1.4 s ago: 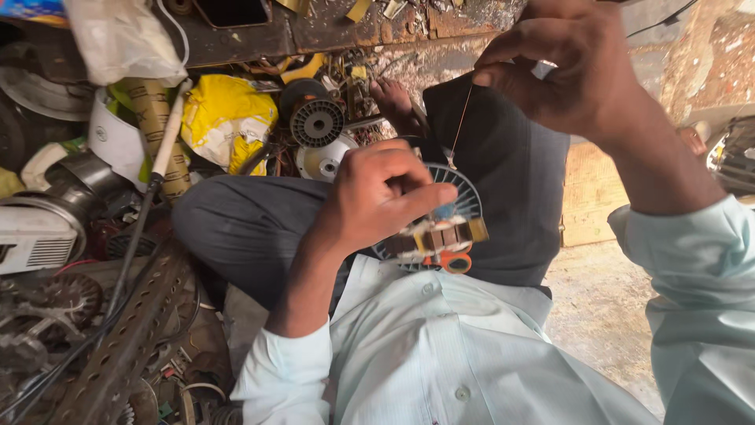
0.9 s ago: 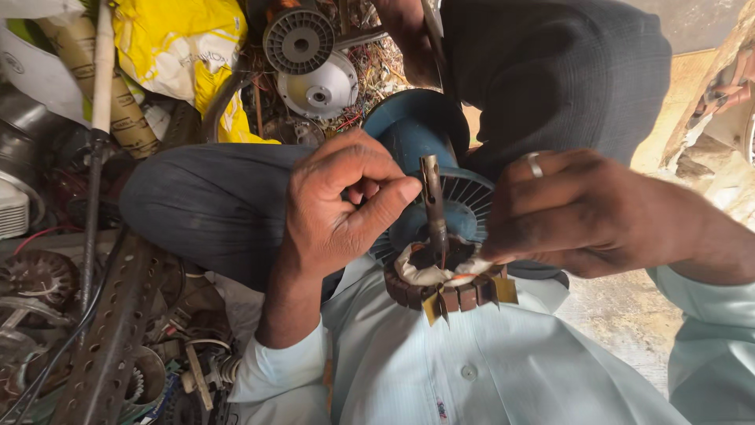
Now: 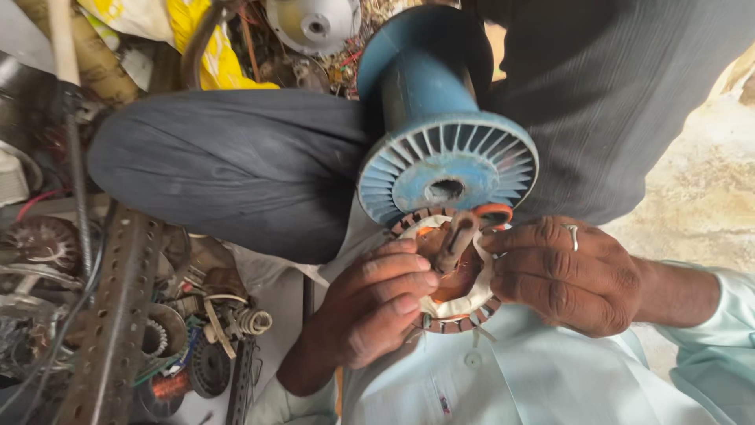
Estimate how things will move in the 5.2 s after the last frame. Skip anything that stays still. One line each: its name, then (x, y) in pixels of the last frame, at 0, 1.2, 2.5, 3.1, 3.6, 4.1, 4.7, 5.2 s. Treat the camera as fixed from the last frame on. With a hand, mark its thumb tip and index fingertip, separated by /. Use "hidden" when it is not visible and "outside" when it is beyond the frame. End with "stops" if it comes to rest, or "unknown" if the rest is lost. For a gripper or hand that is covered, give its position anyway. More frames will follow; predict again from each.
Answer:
motor stator with metal shaft: (448, 269) (453, 267) (465, 256) (454, 247) stops
thin copper wire: hidden (483, 209) (484, 228) hidden hidden hidden hidden hidden
left hand: (425, 292)/(413, 292) (443, 311)/(426, 310) (443, 310)/(440, 306) (448, 294)/(438, 282) (456, 291)/(463, 278) (443, 273)/(432, 275) (444, 275)/(446, 268) (433, 260)/(430, 257)
right hand: (503, 279)/(501, 267) (479, 276)/(456, 255) (512, 275)/(478, 248) (491, 276)/(474, 237) (523, 286)/(514, 249) (514, 281)/(514, 245) (523, 276)/(497, 267) (543, 251)/(468, 238)

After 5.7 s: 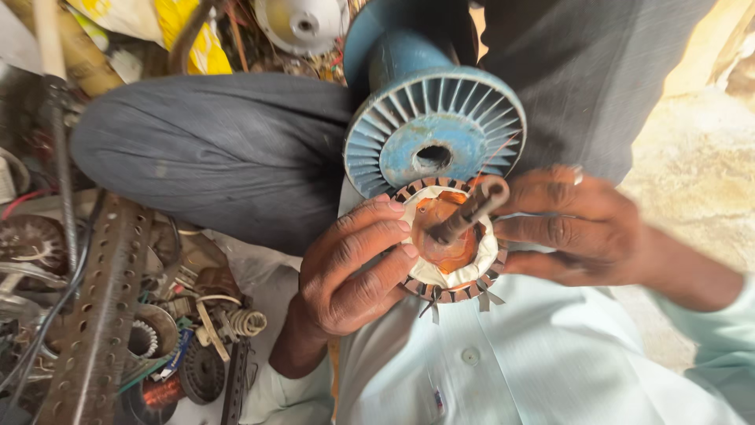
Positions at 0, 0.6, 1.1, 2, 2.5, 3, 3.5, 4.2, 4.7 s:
motor stator with metal shaft: (448, 238) (467, 263) (479, 267) (478, 197) (492, 219) (508, 244) stops
left hand: (433, 270)/(415, 251) (458, 300)/(423, 253) (471, 298)/(420, 233) (458, 134)/(461, 130) unknown
right hand: (498, 273)/(500, 228) (527, 275)/(529, 237) (522, 277)/(547, 274) (531, 259)/(543, 242) (481, 177)/(419, 151) (577, 48)/(559, 24) (589, 335)/(555, 302) (624, 220)/(607, 206) (530, 43)/(522, 19)

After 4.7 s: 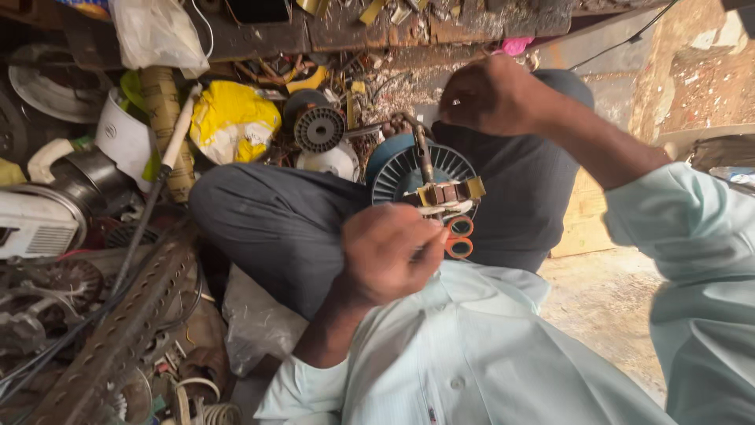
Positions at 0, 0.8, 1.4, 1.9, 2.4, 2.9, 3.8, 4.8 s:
left hand: (446, 224)/(432, 221) (432, 232)/(424, 229) (457, 247)/(452, 231) (472, 114)/(468, 96) (444, 234)/(446, 228) (452, 170)/(443, 158) (434, 216)/(430, 209) (412, 156)/(407, 152)
right hand: (447, 118)/(443, 110) (447, 138)/(440, 128) (467, 184)/(459, 173) (539, 130)/(538, 114) (509, 289)/(485, 278) (489, 224)/(489, 216) (444, 139)/(436, 132) unknown

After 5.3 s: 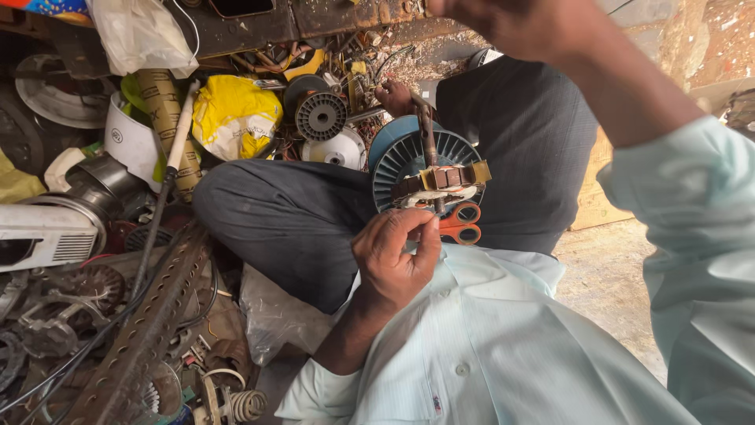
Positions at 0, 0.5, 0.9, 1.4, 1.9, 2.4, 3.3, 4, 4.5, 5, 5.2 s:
left hand: (438, 217)/(428, 214) (402, 212)/(393, 200) (422, 194)/(414, 184) (430, 198)/(427, 184) (428, 188)/(423, 171) (450, 142)/(436, 133) (448, 215)/(448, 207) (429, 132)/(431, 117) (430, 158)/(435, 143) (445, 149)/(436, 141) (429, 144)/(423, 137)

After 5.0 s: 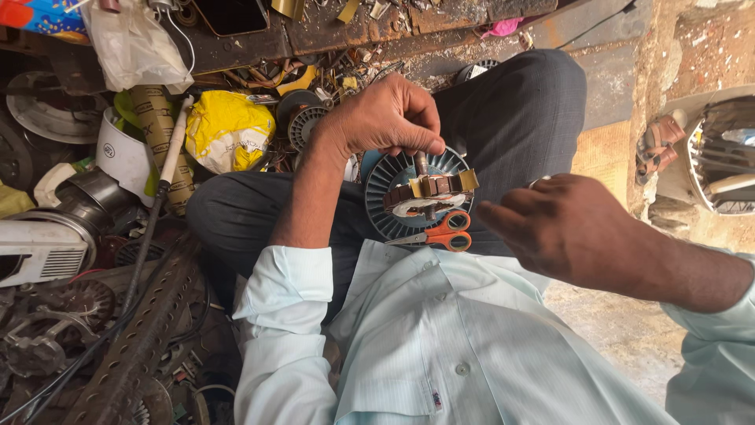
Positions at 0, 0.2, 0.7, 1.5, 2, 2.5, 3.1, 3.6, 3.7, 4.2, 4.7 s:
left hand: (441, 147)/(433, 140) (427, 141)/(421, 134) (445, 211)/(439, 203) (444, 234)/(431, 225) (424, 225)/(407, 220) (415, 118)/(408, 106) (408, 109)/(402, 109) (406, 141)/(396, 139) (411, 143)/(402, 142) (432, 165)/(428, 157) (436, 216)/(426, 213)
right hand: (514, 237)/(481, 207) (497, 288)/(470, 268) (447, 123)/(438, 115) unknown

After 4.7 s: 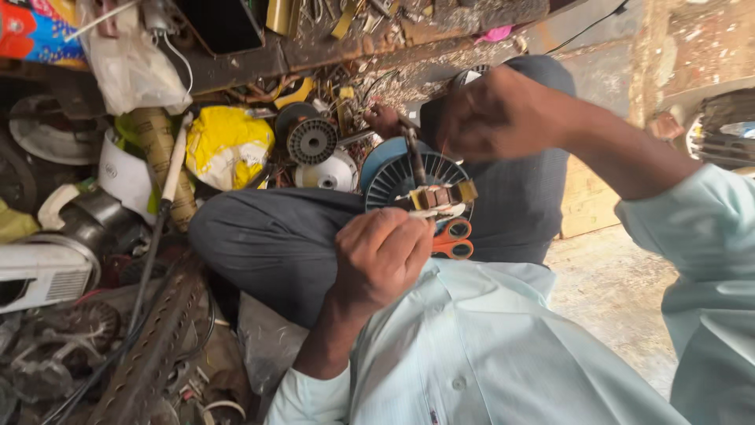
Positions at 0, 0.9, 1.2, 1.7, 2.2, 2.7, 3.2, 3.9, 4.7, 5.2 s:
left hand: (433, 228)/(423, 226) (420, 167)/(415, 158) (378, 183)/(372, 175) (428, 145)/(421, 140) (441, 248)/(438, 237) (440, 211)/(435, 202) (427, 168)/(421, 161) (429, 177)/(409, 174) (426, 152)/(407, 150) (430, 227)/(429, 223)
right hand: (459, 160)/(444, 150) (484, 269)/(473, 262) (545, 197)/(530, 179) (488, 171)/(480, 166) (444, 169)/(433, 164) (476, 265)/(479, 249) (480, 241)/(477, 234) (459, 91)/(466, 81) (470, 74)/(478, 68) (443, 168)/(434, 154)

